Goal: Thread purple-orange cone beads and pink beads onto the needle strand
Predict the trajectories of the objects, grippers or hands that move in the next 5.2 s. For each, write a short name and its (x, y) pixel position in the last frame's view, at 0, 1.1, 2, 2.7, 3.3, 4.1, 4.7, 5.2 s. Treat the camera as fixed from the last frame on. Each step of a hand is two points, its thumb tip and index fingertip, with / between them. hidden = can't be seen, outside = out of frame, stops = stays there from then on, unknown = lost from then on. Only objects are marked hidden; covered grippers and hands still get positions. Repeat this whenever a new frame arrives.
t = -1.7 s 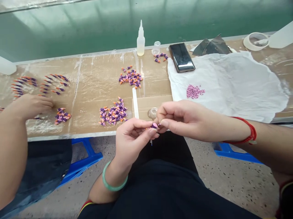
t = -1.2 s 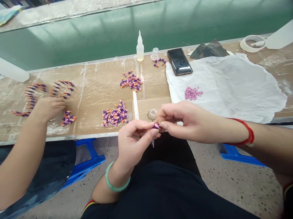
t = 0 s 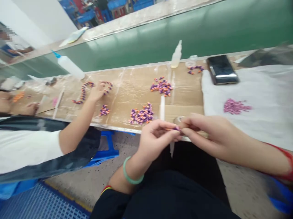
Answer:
purple-orange cone bead: hidden hidden (151, 91) (172, 114) (181, 123) (191, 129) (199, 134) (197, 133)
left hand: (186, 133)/(176, 130) (157, 88)/(154, 88) (159, 89)/(154, 89) (180, 119)/(173, 116) (187, 127)/(182, 126) (230, 132)/(225, 137) (215, 138)/(207, 139) (228, 134)/(206, 137)
right hand: (183, 132)/(186, 137) (238, 110)/(240, 120) (268, 110)/(258, 117) (241, 114)/(240, 116) (233, 113)/(235, 117) (235, 127)/(235, 136) (217, 135)/(220, 138) (220, 139)/(207, 140)

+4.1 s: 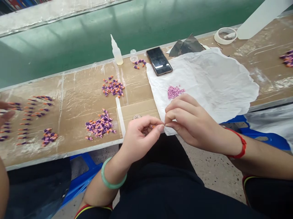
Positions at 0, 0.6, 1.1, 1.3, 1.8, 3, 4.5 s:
purple-orange cone bead: (138, 131) (145, 134) (142, 135) (141, 136) (138, 137) (129, 135) (126, 138)
left hand: (164, 126)/(163, 130) (156, 134)/(151, 137) (158, 134)/(150, 136) (153, 132)/(147, 135) (145, 133)/(146, 139) (132, 135)/(133, 135) (128, 140)/(126, 138)
right hand: (166, 120)/(168, 128) (156, 132)/(158, 134) (159, 135)/(151, 139) (156, 133)/(150, 139) (153, 132)/(155, 138) (145, 123)/(150, 128) (134, 134)/(138, 137)

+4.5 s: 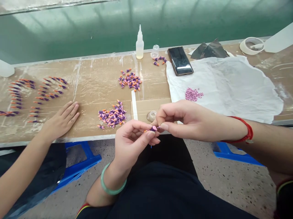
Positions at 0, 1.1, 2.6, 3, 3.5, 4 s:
purple-orange cone bead: (153, 129) (161, 132) hidden hidden hidden hidden
purple-orange cone bead: hidden hidden hidden hidden (132, 105) (144, 119)
left hand: (156, 131)/(152, 130) (166, 135)/(158, 133) (123, 84)/(119, 82) (130, 90)/(126, 87) (134, 108)/(129, 108) (143, 118)/(142, 119)
right hand: (162, 127)/(166, 131) (168, 129)/(169, 137) (209, 107)/(202, 110) (225, 100)/(217, 104) (192, 99)/(189, 103) (193, 101)/(189, 104)

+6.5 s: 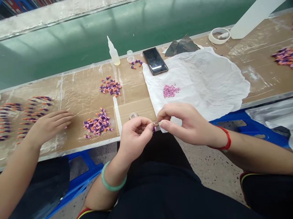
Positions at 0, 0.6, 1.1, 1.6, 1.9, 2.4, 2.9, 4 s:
purple-orange cone bead: (154, 128) (153, 131) (142, 131) (132, 130) (131, 133) (131, 132) (122, 131) (121, 140)
small pink bead: (157, 123) hidden hidden hidden hidden hidden (130, 124) (125, 139)
left hand: (153, 124)/(153, 130) (151, 129)/(151, 135) (142, 130)/(141, 136) (132, 129)/(132, 129) (134, 133)/(132, 134) (133, 133)/(132, 133) (123, 133)/(123, 131) (126, 144)/(122, 142)
right hand: (160, 121)/(162, 126) (154, 125)/(156, 131) (143, 127)/(148, 132) (139, 121)/(143, 125) (139, 114)/(144, 116) (137, 114)/(142, 116) (130, 121)/(137, 125) (130, 137)/(135, 144)

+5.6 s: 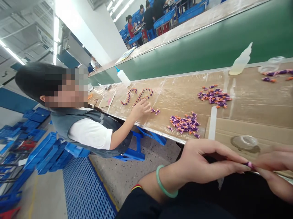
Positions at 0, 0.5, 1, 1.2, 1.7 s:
purple-orange cone bead: (249, 165) (249, 165) (168, 129) hidden hidden
left hand: (265, 176)/(247, 173) (265, 173)/(250, 173) (169, 130)/(167, 131) (166, 124)/(166, 124) (186, 140)/(171, 110)

